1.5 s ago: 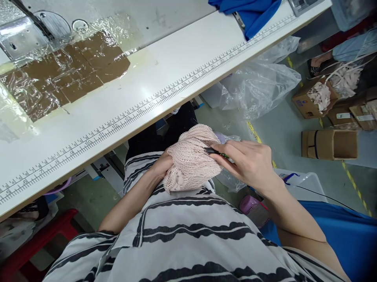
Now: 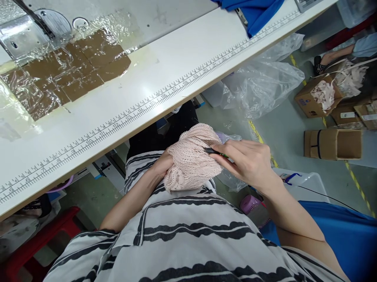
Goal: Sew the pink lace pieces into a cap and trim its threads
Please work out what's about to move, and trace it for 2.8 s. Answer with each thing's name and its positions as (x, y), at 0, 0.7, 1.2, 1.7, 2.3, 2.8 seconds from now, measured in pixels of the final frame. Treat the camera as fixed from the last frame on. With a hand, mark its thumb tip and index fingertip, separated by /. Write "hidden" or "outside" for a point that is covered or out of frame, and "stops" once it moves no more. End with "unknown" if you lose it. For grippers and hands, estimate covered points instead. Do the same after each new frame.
black and green thread snips: (217, 153) (217, 152) (216, 152) (217, 152) (222, 147) (220, 153)
right hand: (212, 155)/(215, 150) (211, 154)/(215, 150) (211, 154)/(214, 151) (211, 153)/(213, 149) (216, 148)/(220, 145) (215, 155)/(217, 151)

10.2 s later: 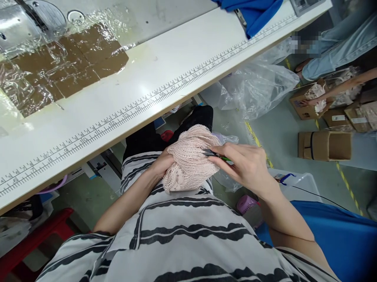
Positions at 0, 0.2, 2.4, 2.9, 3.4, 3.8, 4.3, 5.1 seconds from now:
black and green thread snips: (217, 155) (215, 155) (212, 155) (211, 155) (212, 154) (211, 155) (208, 154) (215, 149)
right hand: (210, 157)/(214, 153) (209, 157)/(213, 154) (207, 157)/(213, 155) (204, 156)/(210, 152) (206, 156)/(211, 154) (204, 156)/(209, 152) (203, 154)/(208, 152) (209, 151)/(213, 147)

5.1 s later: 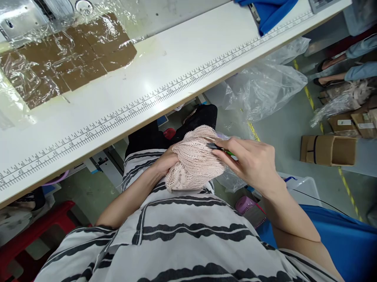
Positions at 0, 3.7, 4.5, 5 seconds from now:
black and green thread snips: (220, 149) (220, 161) (223, 160) (224, 155)
right hand: (214, 150)/(219, 147) (216, 164)/(218, 158) (219, 161)/(220, 155) (218, 157)/(222, 153)

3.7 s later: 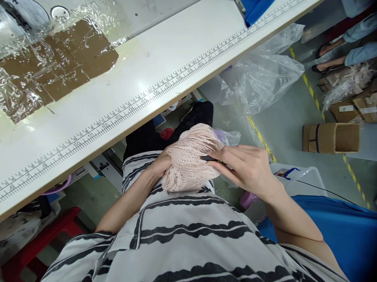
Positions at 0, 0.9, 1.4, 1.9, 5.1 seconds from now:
black and green thread snips: (214, 160) (216, 158) (217, 153) (223, 153) (214, 157)
right hand: (209, 163)/(212, 157) (212, 160)/(214, 154) (211, 156)/(215, 151) (217, 156)/(219, 151) (210, 160)/(212, 156)

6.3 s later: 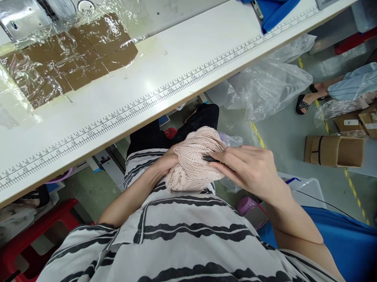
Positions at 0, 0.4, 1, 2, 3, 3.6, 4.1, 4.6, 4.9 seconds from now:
black and green thread snips: (216, 161) (218, 159) (217, 158) (217, 152) (217, 153) (216, 152) (217, 151) (215, 150) (214, 150)
right hand: (212, 163)/(214, 158) (214, 162)/(216, 158) (212, 161)/(216, 157) (211, 154)/(216, 150) (212, 154)/(218, 152) (211, 154)/(215, 151) (213, 154)/(217, 150) (209, 152)/(215, 151) (208, 151)/(213, 148)

